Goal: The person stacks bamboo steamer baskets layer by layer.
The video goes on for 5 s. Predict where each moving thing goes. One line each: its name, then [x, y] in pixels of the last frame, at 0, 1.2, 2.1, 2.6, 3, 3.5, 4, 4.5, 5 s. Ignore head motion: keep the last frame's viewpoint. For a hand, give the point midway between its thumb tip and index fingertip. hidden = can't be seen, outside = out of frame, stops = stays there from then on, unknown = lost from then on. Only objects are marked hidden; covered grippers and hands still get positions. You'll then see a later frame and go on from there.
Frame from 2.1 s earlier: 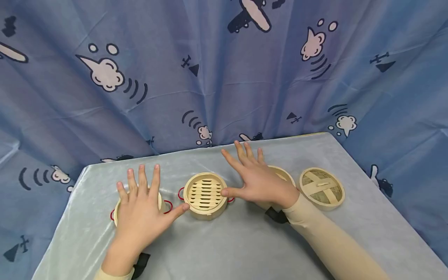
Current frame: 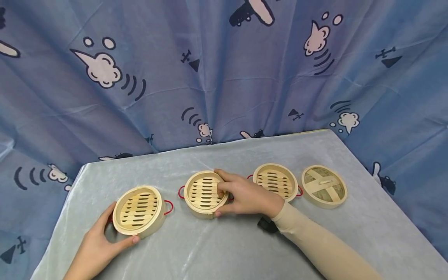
bamboo steamer basket with red handles: [206, 194] [201, 193] [176, 182] [156, 182] [146, 184] [131, 196] [129, 200] stops
right hand: [228, 206] [224, 204] [201, 193] [181, 192] [171, 193] [155, 205] [151, 209] [151, 214] [150, 215]

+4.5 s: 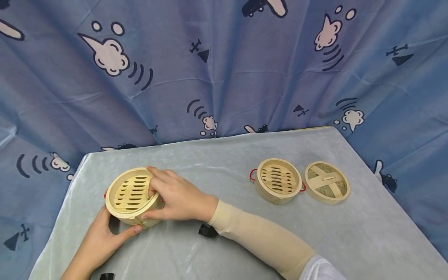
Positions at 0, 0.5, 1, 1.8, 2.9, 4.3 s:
right hand: [157, 207] [156, 208] [157, 207] [156, 190] [195, 171] [254, 167]

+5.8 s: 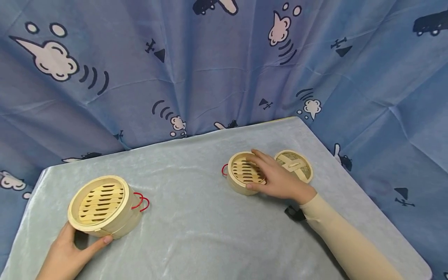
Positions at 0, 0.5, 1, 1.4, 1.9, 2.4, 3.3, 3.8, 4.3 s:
bamboo steamer basket with red handles: [247, 172] [247, 172] [248, 172] [247, 171] [247, 171] [245, 168] [230, 162] [214, 158] [202, 157]

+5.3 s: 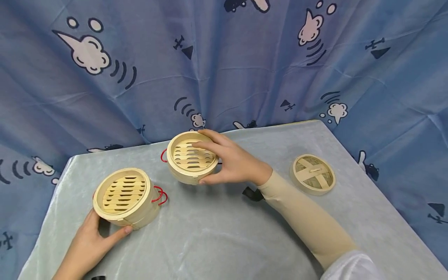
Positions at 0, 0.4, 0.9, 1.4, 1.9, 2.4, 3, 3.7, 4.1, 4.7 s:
bamboo steamer basket with red handles: [193, 156] [180, 157] [153, 166] [131, 178] [117, 184] [114, 186] stops
right hand: [204, 164] [191, 164] [165, 173] [143, 184] [129, 189] [125, 190] [125, 190] [126, 191] [126, 190] [149, 173]

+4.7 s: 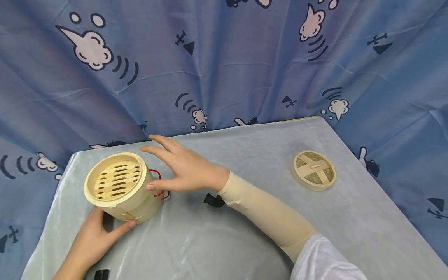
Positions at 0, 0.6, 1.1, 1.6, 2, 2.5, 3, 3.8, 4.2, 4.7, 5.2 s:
right hand: [152, 168] [181, 158] [201, 148] [216, 146] [234, 145] [260, 145] [278, 149] [302, 156] [307, 158] [308, 164] [310, 167]

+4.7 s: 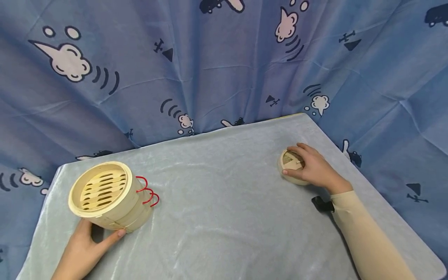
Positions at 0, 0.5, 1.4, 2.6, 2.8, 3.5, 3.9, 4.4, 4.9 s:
woven bamboo steamer lid: [299, 166] [298, 165] [297, 165] [281, 156] [274, 154] [257, 149] [244, 147] [231, 147] [220, 146]
right hand: [293, 160] [295, 163] [294, 164] [283, 154] [277, 153] [260, 149] [248, 148] [235, 148] [225, 148]

